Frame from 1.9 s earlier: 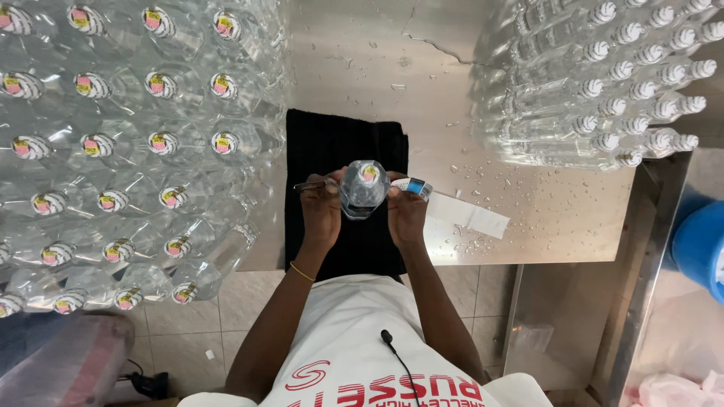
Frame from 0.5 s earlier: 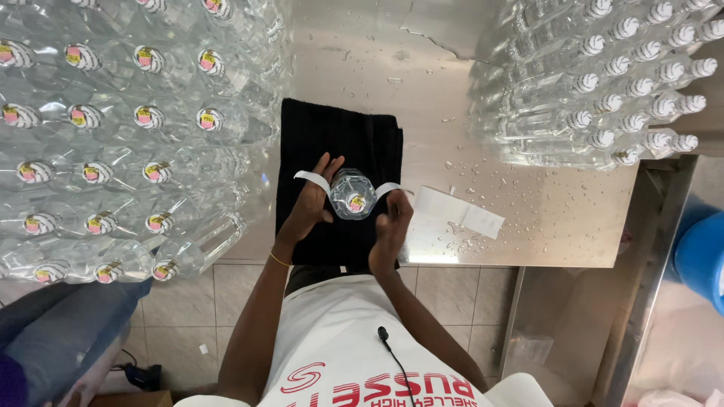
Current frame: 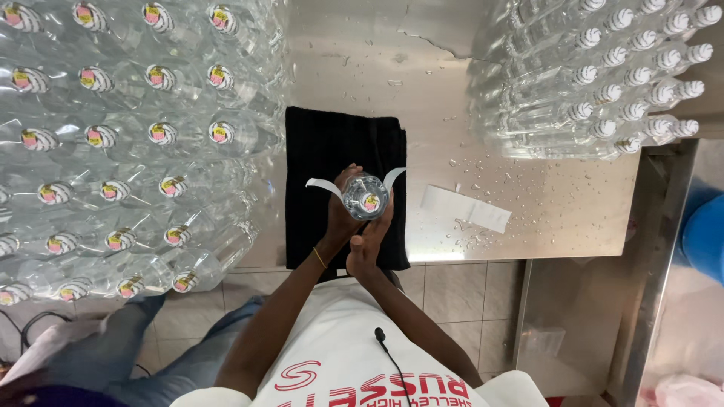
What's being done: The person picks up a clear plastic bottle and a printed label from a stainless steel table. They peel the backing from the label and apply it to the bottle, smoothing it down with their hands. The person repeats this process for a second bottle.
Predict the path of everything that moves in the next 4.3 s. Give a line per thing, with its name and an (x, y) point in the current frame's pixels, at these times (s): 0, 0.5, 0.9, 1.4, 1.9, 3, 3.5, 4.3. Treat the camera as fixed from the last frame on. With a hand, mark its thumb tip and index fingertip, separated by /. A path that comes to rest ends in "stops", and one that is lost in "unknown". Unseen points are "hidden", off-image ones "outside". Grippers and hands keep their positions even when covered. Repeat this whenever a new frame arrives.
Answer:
clear plastic water bottle: (364, 197) (362, 200) (363, 202) (363, 201) (365, 196) (359, 200) (350, 208) (355, 209)
black, blue and white printed label: (337, 190) (333, 189) (332, 187) (331, 183) (344, 176) (367, 189) (351, 207) (363, 206)
left hand: (386, 207)/(359, 170) (381, 207)/(360, 171) (380, 209)/(362, 174) (381, 211)/(364, 173) (367, 238)/(339, 189) (327, 219)/(369, 185) (319, 243)/(340, 217) (340, 225)/(364, 212)
right hand: (353, 245)/(394, 203) (393, 237)/(381, 185) (406, 219)/(368, 185) (401, 196)/(351, 179) (403, 186)/(365, 179) (385, 187)/(358, 188) (379, 198)/(344, 199) (379, 192)/(345, 197)

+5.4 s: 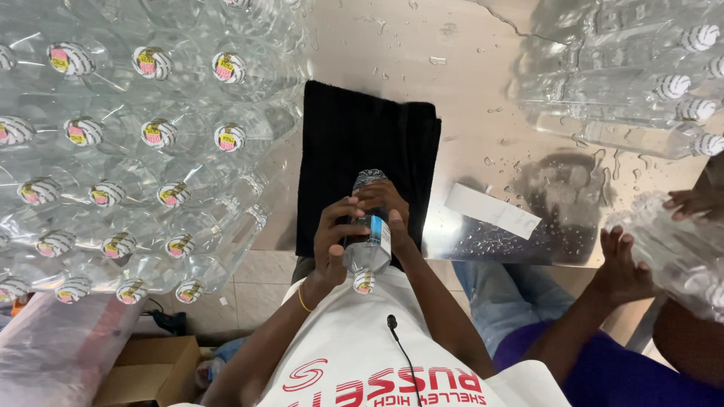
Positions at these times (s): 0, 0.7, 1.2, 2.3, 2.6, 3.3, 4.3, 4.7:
clear plastic water bottle: (369, 233) (373, 233) (339, 211) (348, 307) (325, 377) (325, 365) (307, 390) (331, 368)
black, blue and white printed label: (371, 231) (374, 229) (357, 208) (340, 296) (317, 371) (310, 341) (295, 373) (326, 349)
left hand: (333, 259)/(370, 237) (362, 258)/(382, 249) (372, 277)/(308, 207) (299, 343)/(382, 298) outside outside/(288, 356) outside outside
right hand: (399, 216)/(360, 211) (400, 208)/(369, 218) (355, 259)/(370, 199) (347, 357)/(379, 287) (336, 356)/(378, 313) outside/(315, 366) outside/(304, 377) outside/(327, 358)

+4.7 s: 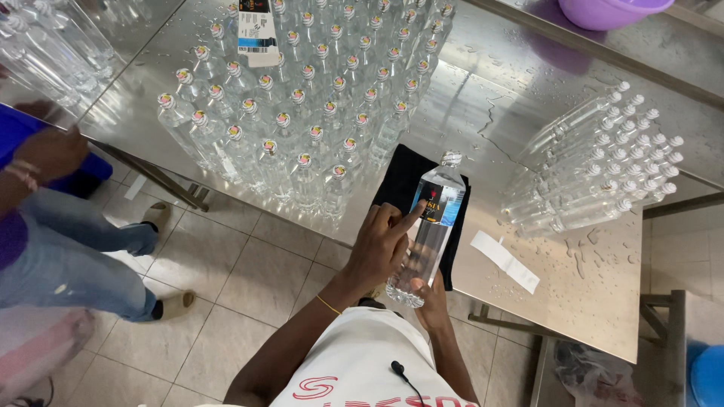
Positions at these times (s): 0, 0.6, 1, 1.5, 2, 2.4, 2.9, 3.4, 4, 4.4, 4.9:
clear plastic water bottle: (428, 234) (423, 235) (422, 235) (422, 235) (423, 237) (422, 236) (421, 235) (412, 237) (394, 240) stops
black, blue and white printed label: (436, 203) (431, 199) (430, 200) (431, 201) (431, 203) (430, 203) (429, 201) (416, 206) (394, 211) stops
left hand: (405, 235)/(428, 211) (388, 210)/(409, 189) (396, 206)/(410, 184) (397, 215)/(417, 193) (397, 218)/(418, 194) (402, 227)/(412, 196) (395, 239)/(408, 226) (399, 220)/(407, 204) (377, 200)/(386, 201) (376, 202)/(384, 204) (369, 202)/(379, 207)
right hand: (413, 284)/(412, 250) (436, 289)/(401, 257) (433, 288)/(402, 258) (431, 289)/(403, 258) (429, 290)/(404, 260) (421, 288)/(402, 264) (417, 283)/(402, 261) (409, 289)/(395, 263) (390, 291)/(392, 258) (393, 295)/(386, 262) (395, 298)/(383, 262)

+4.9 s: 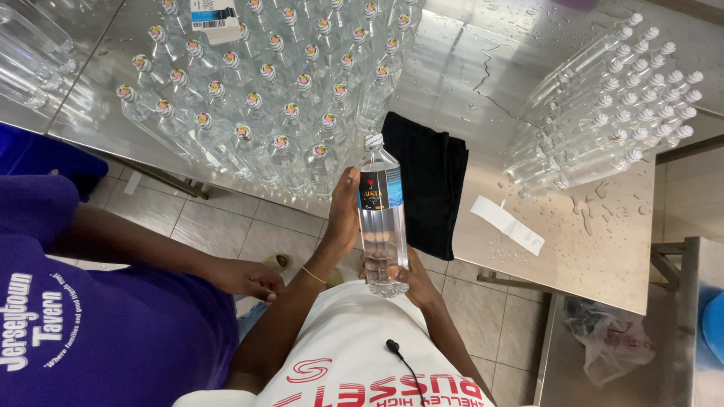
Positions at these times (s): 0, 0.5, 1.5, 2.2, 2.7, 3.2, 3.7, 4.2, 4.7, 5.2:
clear plastic water bottle: (382, 219) (382, 218) (395, 197) (452, 192) (445, 203) (426, 182) (404, 174) (391, 167) (390, 151) (390, 151)
black, blue and white printed label: (379, 189) (378, 188) (377, 161) (443, 150) (418, 183) (407, 195) (400, 193) (391, 187) (398, 188) (398, 188)
black, blue and white printed label: (213, 11) (213, 11) (213, 11) (213, 11) (213, 11) (213, 11) outside outside outside (302, 56)
left hand: (353, 180)/(367, 183) (353, 180)/(366, 188) (399, 212)/(381, 177) (447, 253)/(427, 184) (427, 224)/(427, 210) (436, 207)/(413, 173) (425, 207)/(412, 171) (399, 212)/(384, 172) (241, 31)/(254, 36) (267, 67)/(262, 70)
right hand: (388, 278)/(375, 240) (387, 275)/(374, 242) (380, 269)/(418, 213) (450, 217)/(422, 214) (439, 239)/(412, 230) (458, 145)/(454, 134) outside outside outside (356, 64)/(347, 51)

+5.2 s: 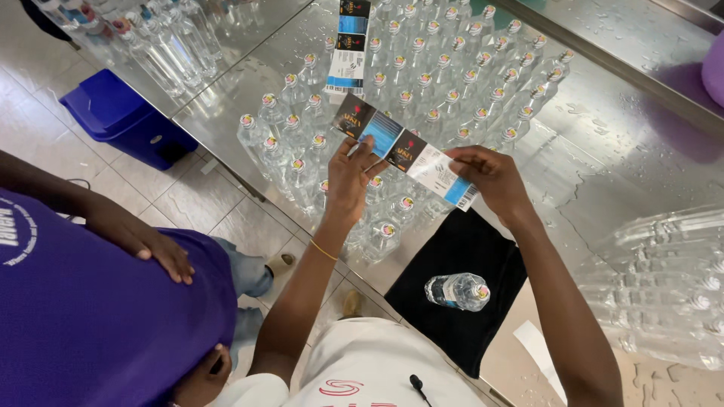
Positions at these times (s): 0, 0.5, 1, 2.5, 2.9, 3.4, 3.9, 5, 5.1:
black, blue and white printed label: (405, 150) (408, 153) (388, 153) (396, 167) (397, 169) (399, 173) (399, 173) (407, 175) (407, 175)
left hand: (370, 148)/(365, 147) (415, 177)/(413, 159) (399, 175)/(399, 162) (408, 184)/(409, 172) (409, 185)/(410, 174) (410, 191)/(412, 179) (411, 192)/(413, 179) stops
right hand: (453, 174)/(448, 159) (457, 182)/(457, 168) (460, 252)/(470, 216) (454, 264)/(448, 228) (459, 264)/(453, 229) (467, 259)/(466, 223) (465, 260)/(466, 224) (477, 236)/(473, 235) (479, 235)/(472, 238)

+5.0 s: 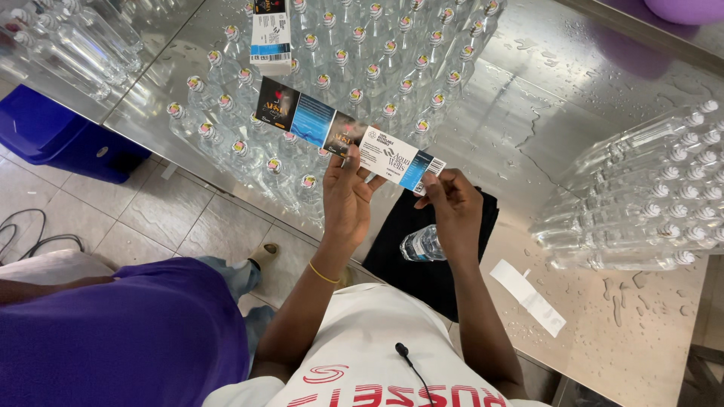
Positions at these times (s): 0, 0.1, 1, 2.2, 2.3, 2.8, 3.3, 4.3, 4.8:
black, blue and white printed label: (346, 135) (346, 135) (364, 140) (379, 158) (382, 161) (373, 157) (384, 174) (403, 212) (411, 202)
left hand: (356, 156)/(359, 142) (352, 153)/(359, 140) (308, 151)/(316, 134) (343, 154)/(349, 144) (347, 155)/(354, 148) (328, 156)/(340, 143) (341, 170)/(360, 155) (393, 202)/(396, 183) (394, 200)/(405, 202)
right hand: (428, 184)/(425, 185) (429, 183)/(424, 188) (449, 178)/(443, 183) (388, 196)/(415, 171) (380, 191)/(405, 161) (415, 207)/(437, 185) (432, 190)/(443, 164) (420, 204)/(401, 194) (420, 198)/(403, 205)

